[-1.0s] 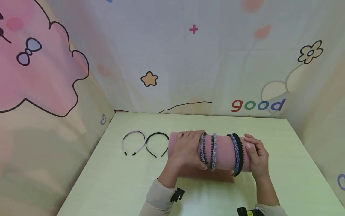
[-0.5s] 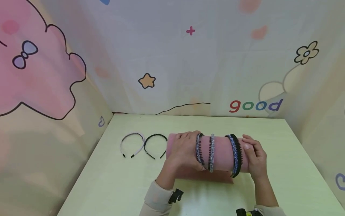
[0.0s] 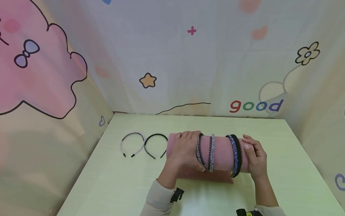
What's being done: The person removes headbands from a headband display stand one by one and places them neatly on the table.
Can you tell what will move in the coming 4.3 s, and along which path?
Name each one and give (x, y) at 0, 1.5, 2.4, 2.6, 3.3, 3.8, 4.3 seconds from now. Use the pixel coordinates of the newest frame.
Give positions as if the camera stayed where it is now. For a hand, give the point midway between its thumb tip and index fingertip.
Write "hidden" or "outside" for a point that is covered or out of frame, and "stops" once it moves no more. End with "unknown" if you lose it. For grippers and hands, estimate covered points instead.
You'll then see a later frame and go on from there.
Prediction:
silver rhinestone toothed headband: (199, 151) (195, 151) (192, 150) (191, 150) (186, 150) (184, 150) (183, 150)
left hand: (202, 147) (198, 146) (194, 146) (193, 146) (190, 145) (188, 146) (187, 147)

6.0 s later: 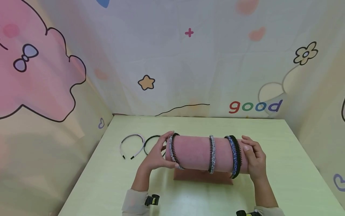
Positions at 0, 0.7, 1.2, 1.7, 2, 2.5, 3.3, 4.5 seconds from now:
silver rhinestone toothed headband: (172, 150) (170, 150) (169, 150) (165, 150) (162, 150) (160, 154) (160, 156) (146, 157)
left hand: (178, 145) (176, 145) (175, 144) (172, 145) (170, 145) (165, 147) (164, 149) (150, 155)

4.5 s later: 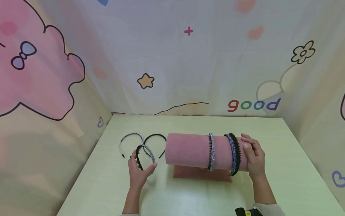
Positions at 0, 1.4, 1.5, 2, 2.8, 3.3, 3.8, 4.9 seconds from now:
silver rhinestone toothed headband: (146, 155) (118, 155) (116, 155) (105, 154) (102, 152) (103, 154) (104, 153) (102, 159)
left hand: (149, 153) (123, 156) (121, 156) (111, 156) (107, 154) (108, 155) (109, 154) (120, 148)

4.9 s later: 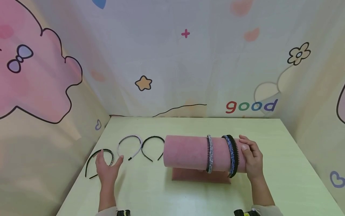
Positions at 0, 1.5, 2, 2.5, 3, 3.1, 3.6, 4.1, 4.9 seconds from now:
left hand: (118, 150) (161, 149) (175, 148) (185, 145) (193, 142) (196, 142) (206, 141) (211, 141) (211, 148)

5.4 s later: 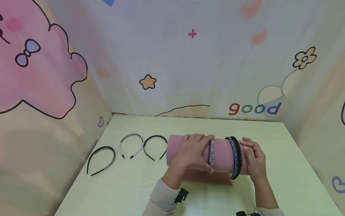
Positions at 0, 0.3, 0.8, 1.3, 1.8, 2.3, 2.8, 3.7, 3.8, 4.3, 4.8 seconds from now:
silver rhinestone toothed headband: (211, 154) (208, 153) (203, 153) (200, 153) (198, 153) (194, 153) (191, 153) (185, 153) (184, 153) stops
left hand: (212, 149) (210, 150) (205, 150) (203, 150) (202, 150) (198, 150) (195, 150) (190, 149) stops

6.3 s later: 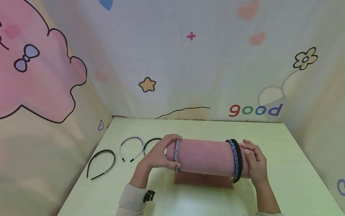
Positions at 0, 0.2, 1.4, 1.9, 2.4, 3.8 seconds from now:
silver rhinestone toothed headband: (177, 155) (177, 155) (174, 155) (168, 155) (163, 158) (148, 162)
left hand: (182, 149) (181, 151) (177, 152) (171, 152) (167, 155) (150, 160)

